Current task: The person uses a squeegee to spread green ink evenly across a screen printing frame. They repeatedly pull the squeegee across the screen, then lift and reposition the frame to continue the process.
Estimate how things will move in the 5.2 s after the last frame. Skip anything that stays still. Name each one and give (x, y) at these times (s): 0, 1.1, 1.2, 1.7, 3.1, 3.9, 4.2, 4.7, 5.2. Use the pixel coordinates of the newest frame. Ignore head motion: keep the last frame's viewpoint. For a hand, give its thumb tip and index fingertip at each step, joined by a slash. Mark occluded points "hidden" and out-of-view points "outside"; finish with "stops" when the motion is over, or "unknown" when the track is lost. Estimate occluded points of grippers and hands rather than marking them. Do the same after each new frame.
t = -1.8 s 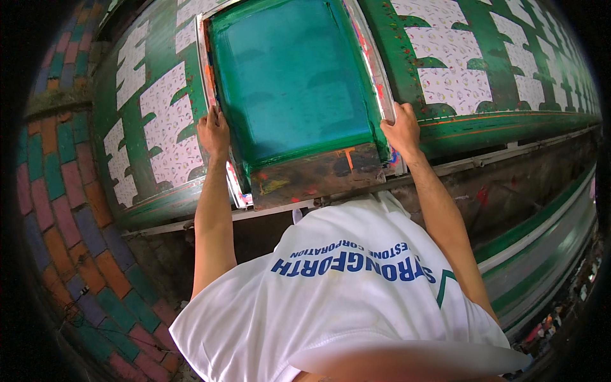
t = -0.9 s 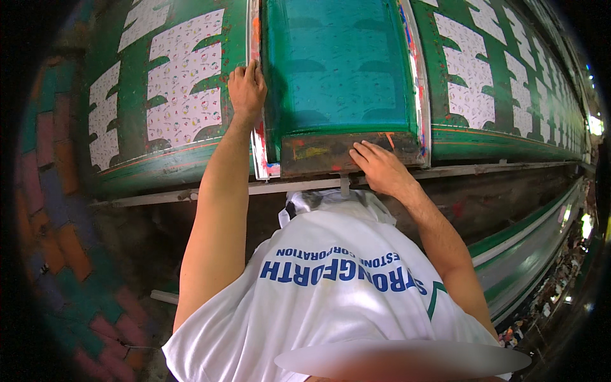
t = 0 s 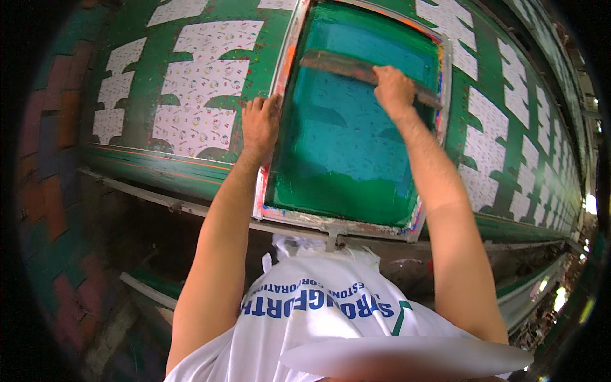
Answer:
metal screen printing frame with green mesh: (355, 115) (350, 144) (354, 134) (358, 135) (366, 123) (433, 123) (468, 145) (479, 156) (473, 159)
paint-stained wooden squeegee: (372, 76) (365, 112) (358, 155) (352, 197) (338, 222) (401, 222) (443, 229) (455, 235) (451, 232)
left hand: (277, 107)/(276, 95) (274, 106)/(275, 95) (275, 105)/(277, 93) (288, 104)/(281, 88) (270, 105)/(266, 91) (339, 95)/(336, 79) (408, 125)/(408, 111) (429, 144)/(432, 131) (428, 143)/(427, 131)
right hand: (382, 79)/(377, 71) (383, 112)/(373, 105) (376, 161)/(364, 150) (368, 206)/(359, 191) (412, 191)/(424, 183) (463, 195)/(471, 189) (484, 203)/(490, 198) stops

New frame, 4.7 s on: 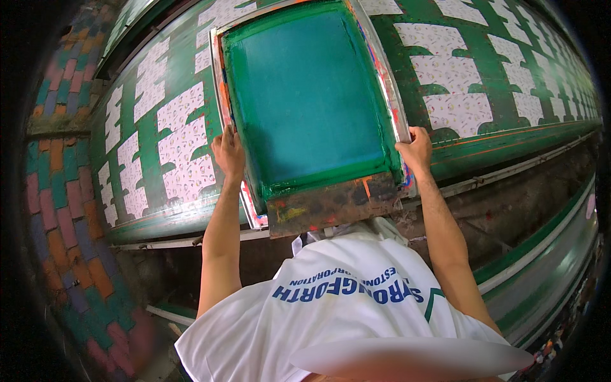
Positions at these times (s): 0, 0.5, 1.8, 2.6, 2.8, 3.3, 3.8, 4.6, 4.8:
metal screen printing frame with green mesh: (307, 100) (309, 108) (306, 110) (312, 115) stops
paint-stained wooden squeegee: (334, 204) (334, 202) (322, 139) (295, 32) (297, 26) (307, 76) (330, 181) (334, 201) (334, 203)
left hand: (236, 136)/(229, 126) (243, 134)/(236, 126) (244, 133)/(241, 123) (240, 142)/(237, 129) (240, 141)/(238, 130) (241, 137)/(239, 127) (244, 131)/(241, 123) (246, 131)/(236, 123) (243, 132)/(233, 125)
right hand: (400, 143)/(407, 130) (395, 144)/(408, 128) (338, 145)/(325, 133) (301, 29)/(300, 28) (301, 24)/(302, 21) (317, 73)/(314, 73) (347, 178)/(336, 170) (353, 211)/(336, 194) (360, 209)/(352, 191)

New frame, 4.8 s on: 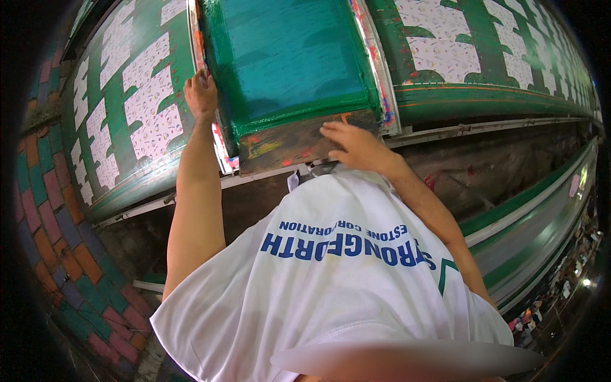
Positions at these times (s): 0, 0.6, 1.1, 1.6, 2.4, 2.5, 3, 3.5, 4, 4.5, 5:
metal screen printing frame with green mesh: (284, 53) (285, 54) (291, 40) (389, 28) (431, 36) (432, 38) (426, 50) (432, 41) (428, 35) stops
paint-stained wooden squeegee: (309, 142) (308, 144) (307, 144) (404, 117) (447, 119) (448, 119) (456, 117) (455, 108) (428, 18) outside outside
left hand: (210, 77)/(201, 70) (208, 79)/(198, 73) (204, 78)/(196, 71) (290, 32)/(281, 22) (358, 36)/(350, 23) (360, 36)/(352, 23) (366, 34)/(358, 23) (366, 32)/(361, 23) (364, 37)/(361, 25) stops
right hand: (338, 148)/(329, 129) (374, 88)/(386, 79) (382, 83)/(393, 69) (460, 74)/(466, 67) (482, 85)/(486, 74) (483, 84)/(487, 73) (466, 133)/(459, 113) (466, 116)/(459, 97) (440, 23)/(431, 14) outside outside

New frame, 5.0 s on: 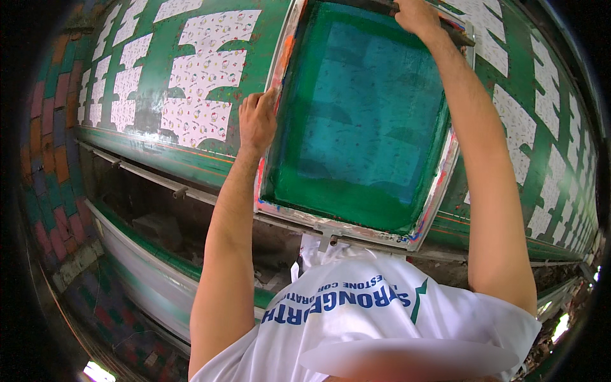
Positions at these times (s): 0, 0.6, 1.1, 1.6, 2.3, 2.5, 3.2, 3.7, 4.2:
metal screen printing frame with green mesh: (361, 115) (361, 126) (362, 128) (363, 126) (366, 130) (366, 125) (394, 114) (473, 158) (490, 173)
paint-stained wooden squeegee: (393, 10) (376, 65) (352, 195) (343, 207) (344, 224) (343, 223) (357, 229) (447, 241) (465, 246)
left hand: (271, 102)/(274, 89) (273, 98)/(276, 85) (280, 91)/(281, 79) (285, 94)/(279, 78) (273, 93)/(267, 78) (272, 94)/(267, 79) (277, 88)/(274, 71) (408, 117)/(406, 100) (438, 142)/(440, 126)
right hand: (398, 13)/(395, 9) (386, 67)/(383, 63) (360, 198)/(358, 190) (356, 214)/(355, 206) (414, 213)/(427, 200) (421, 198)/(435, 192) (440, 204)/(455, 198) (496, 217)/(504, 213) (505, 222)/(511, 218)

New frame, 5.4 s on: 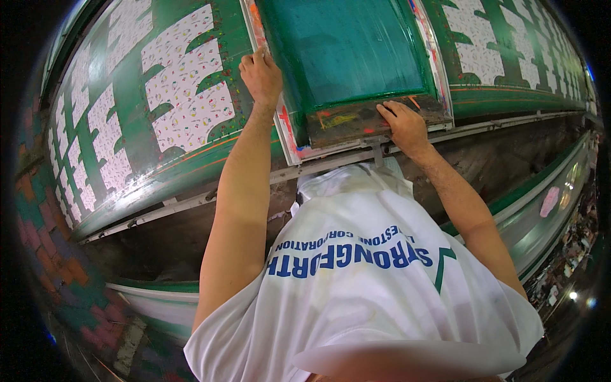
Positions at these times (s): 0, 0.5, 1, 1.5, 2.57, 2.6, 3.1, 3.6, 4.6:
metal screen printing frame with green mesh: (344, 53) (342, 40) (341, 43) (342, 39) (337, 53) (339, 54) (342, 60) (345, 62) (351, 47)
paint-stained wooden squeegee: (375, 119) (349, 15) outside outside (366, 14) (369, 19) (378, 115) (378, 119) (380, 135)
left hand: (267, 56)/(262, 47) (266, 68)/(259, 47) (259, 73)/(259, 52) (259, 74)/(259, 53) (259, 69)/(260, 50) (260, 68)/(260, 49) (264, 59)/(262, 41) (267, 55)/(258, 42) (257, 61)/(249, 49)
right hand: (393, 119)/(380, 104) (358, 18)/(349, 11) outside outside (368, 17)/(369, 15) (371, 24)/(371, 21) (394, 112)/(386, 105) (394, 122)/(382, 111) (427, 87)/(435, 79)

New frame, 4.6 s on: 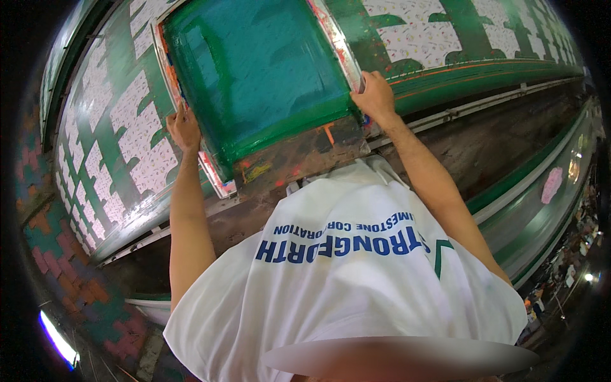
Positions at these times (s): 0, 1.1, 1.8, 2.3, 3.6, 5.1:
metal screen printing frame with green mesh: (260, 74) (387, 26) (404, 27) (400, 38) (396, 21) (399, 32)
paint-stained wooden squeegee: (301, 157) (425, 108) (437, 108) (440, 104) outside (399, 23)
left hand: (190, 109)/(182, 100) (303, 37)/(294, 25) (325, 38)/(318, 26) (333, 36)/(325, 24) (333, 40)/(328, 28) (326, 42)/(324, 27)
right hand: (353, 91)/(363, 79) (461, 63)/(465, 51) (467, 63)/(470, 51) (458, 119)/(448, 102) outside (408, 19)/(400, 18)

